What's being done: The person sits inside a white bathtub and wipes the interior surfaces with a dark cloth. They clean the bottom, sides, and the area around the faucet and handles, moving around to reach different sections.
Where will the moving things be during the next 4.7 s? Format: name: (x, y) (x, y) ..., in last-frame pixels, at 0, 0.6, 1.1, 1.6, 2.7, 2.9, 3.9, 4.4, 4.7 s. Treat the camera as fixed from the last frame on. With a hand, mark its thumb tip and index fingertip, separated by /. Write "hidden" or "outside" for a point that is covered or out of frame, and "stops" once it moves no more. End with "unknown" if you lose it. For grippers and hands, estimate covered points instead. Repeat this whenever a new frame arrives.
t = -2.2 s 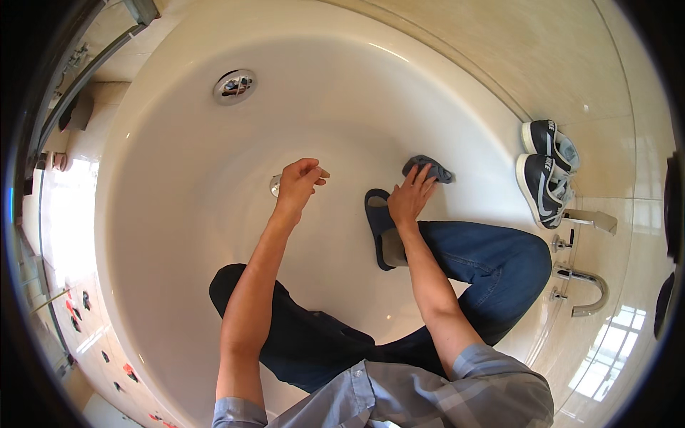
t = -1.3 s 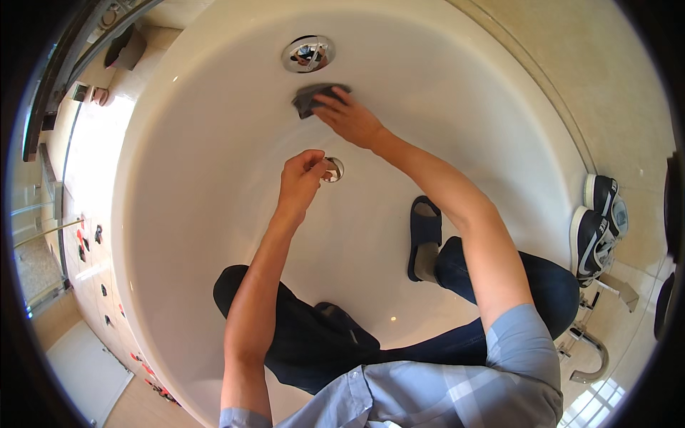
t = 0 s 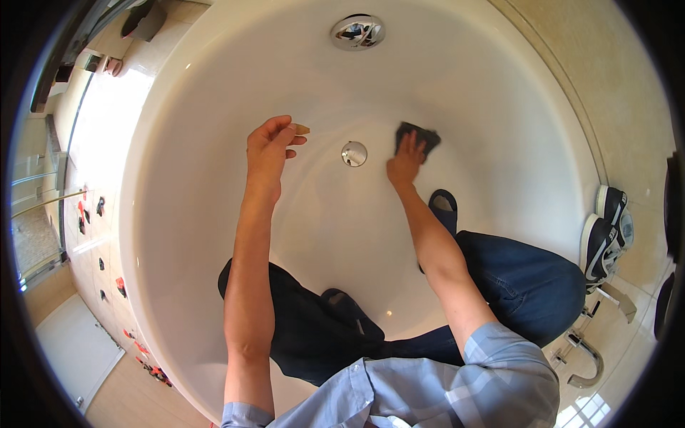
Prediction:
dark gray cleaning cloth: (417, 139) (284, 268) (358, 131) (369, 210) (550, 222) (550, 262) (495, 252) (508, 228) (495, 237)
left hand: (292, 125)/(294, 120) (272, 129)/(275, 123) (275, 133)/(278, 125) (373, 122)/(375, 117) (462, 173)/(458, 160) (468, 176)/(465, 163) (479, 201)/(480, 189) (485, 211)/(489, 203) (480, 210)/(484, 204)
right hand: (393, 155)/(401, 131) (300, 287)/(285, 282) (351, 156)/(351, 137) (361, 233)/(361, 211) (536, 240)/(544, 226) (530, 269)/(545, 256) (481, 267)/(489, 254) (497, 245)/(503, 230) (484, 253)/(488, 241)

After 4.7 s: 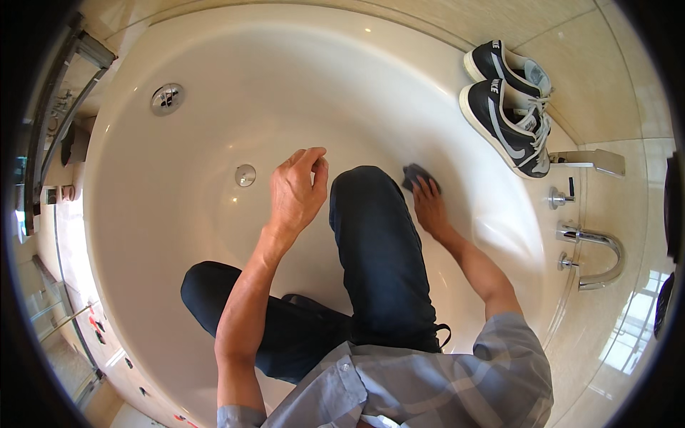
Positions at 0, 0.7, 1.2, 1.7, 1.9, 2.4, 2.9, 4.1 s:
dark gray cleaning cloth: (421, 179) (375, 156) (324, 148) (277, 142) (288, 138) (241, 172) (111, 132) (104, 281)
left hand: (320, 163)/(322, 155) (303, 168)/(302, 159) (274, 183)/(271, 174) (250, 238)/(246, 229) (239, 267)/(233, 257) (181, 383)/(174, 379) (154, 375)/(149, 374) (139, 354)/(133, 358)
right hand: (418, 200)/(416, 186) (371, 183)/(365, 164) (384, 203)/(380, 185) (289, 158)/(273, 149) (292, 157)/(281, 143) (252, 181)/(240, 179) (122, 140)/(112, 134) (113, 299)/(101, 290)

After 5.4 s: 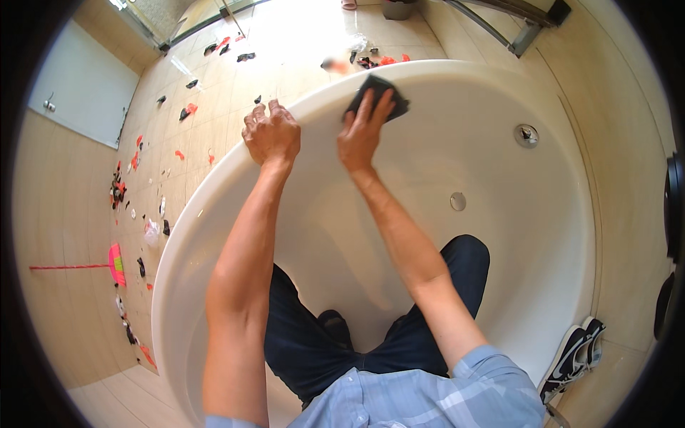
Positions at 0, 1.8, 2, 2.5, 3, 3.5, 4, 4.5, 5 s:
dark gray cleaning cloth: (377, 101) (403, 106) (406, 121) (386, 159) (400, 164) (456, 144) (462, 110) (361, 169) (351, 125)
left hand: (280, 109)/(273, 101) (363, 149)/(365, 147) (371, 155)/(376, 157) (364, 158)/(366, 161) (360, 165)/(360, 166) (358, 168)/(358, 167) (347, 171)/(347, 170) (362, 182)/(360, 182) (360, 208)/(353, 200)
right hand: (350, 114)/(372, 90) (394, 103)/(421, 97) (397, 117)/(420, 114) (395, 150)/(405, 151) (394, 155)/(412, 157) (456, 135)/(464, 137) (443, 108)/(468, 97) (361, 162)/(373, 161) (328, 140)/(346, 113)

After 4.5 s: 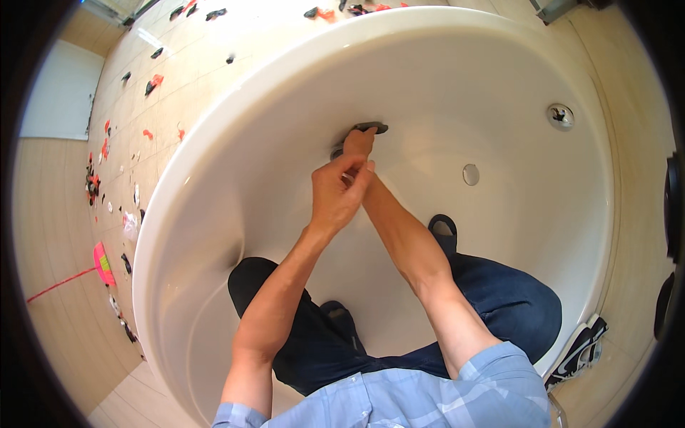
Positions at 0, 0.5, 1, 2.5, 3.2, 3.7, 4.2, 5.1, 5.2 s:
dark gray cleaning cloth: (361, 136) (358, 87) (255, 178) (325, 169) (341, 159) (265, 230) (270, 150) (257, 93) (305, 56)
left hand: (372, 164)/(368, 162) (378, 212)/(370, 205) (379, 238)/(367, 230) (392, 231)/(383, 228) (384, 234)/(373, 234) (379, 239)/(366, 238) (369, 241)/(354, 239) (171, 271)/(159, 268) (164, 249)/(149, 242)
right hand: (361, 128)/(374, 125) (323, 107)/(352, 70) (234, 225)/(227, 200) (313, 169)/(335, 154) (331, 150)/(350, 142) (258, 258)/(248, 241) (249, 188)/(240, 167) (238, 133)/(229, 103) (274, 88)/(273, 58)

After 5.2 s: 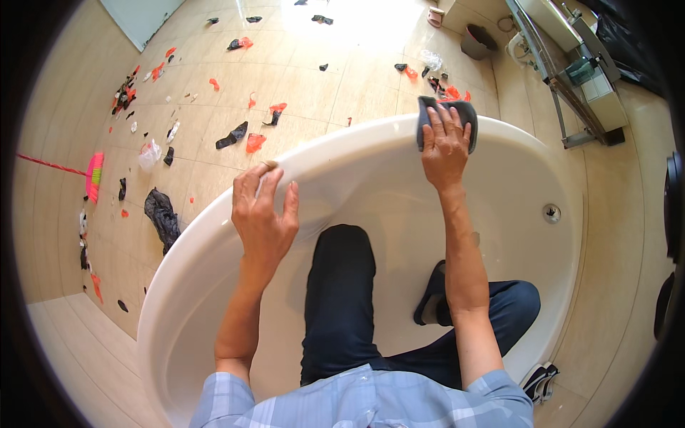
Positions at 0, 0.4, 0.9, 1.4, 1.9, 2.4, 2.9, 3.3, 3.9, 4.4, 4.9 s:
dark gray cleaning cloth: (447, 122) (291, 152) (313, 136) (280, 154) (287, 152) (198, 223) (205, 230) (274, 197) (295, 197) (369, 162) (318, 191)
left hand: (291, 187)/(281, 173) (237, 160)/(231, 149) (229, 156)/(224, 146) (178, 198)/(165, 194) (173, 273)/(179, 264) (165, 297)/(182, 288) (179, 292)/(196, 288) (218, 263)/(218, 260) (217, 255)/(220, 255) (215, 261)/(218, 262) (250, 261)/(250, 263)
right hand: (420, 127)/(426, 109) (266, 193)/(262, 167) (289, 182)/(282, 147) (257, 193)/(252, 162) (262, 185)/(259, 152) (189, 260)/(174, 235) (218, 257)/(195, 256) (265, 225)/(252, 212) (298, 217)/(284, 212) (344, 170)/(350, 159) (306, 195)/(309, 185)

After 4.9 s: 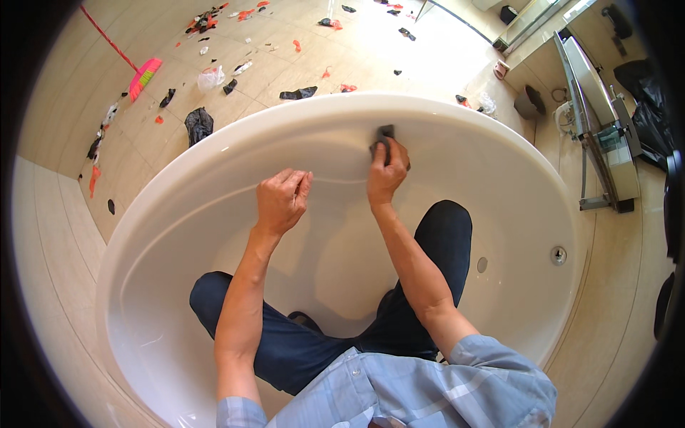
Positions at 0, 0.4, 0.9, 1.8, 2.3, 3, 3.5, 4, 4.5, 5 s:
dark gray cleaning cloth: (387, 147) (327, 156) (378, 175) (308, 154) (342, 195) (371, 188) (420, 167) (399, 183) (367, 208) (368, 195)
left hand: (308, 173)/(303, 178) (295, 171)/(291, 176) (288, 172)/(285, 179) (254, 159)/(257, 174) (301, 171)/(298, 182) (307, 182)/(303, 188) (320, 191)/(314, 195) (318, 198)/(311, 203) (315, 203)/(309, 203) (300, 202)/(296, 202)
right hand: (376, 145)/(381, 139) (319, 170)/(313, 162) (366, 181)/(367, 175) (300, 169)/(295, 162) (348, 184)/(358, 185) (383, 173)/(384, 175) (425, 162)/(430, 170) (402, 175)/(404, 173) (361, 198)/(366, 195) (387, 177)/(378, 172)

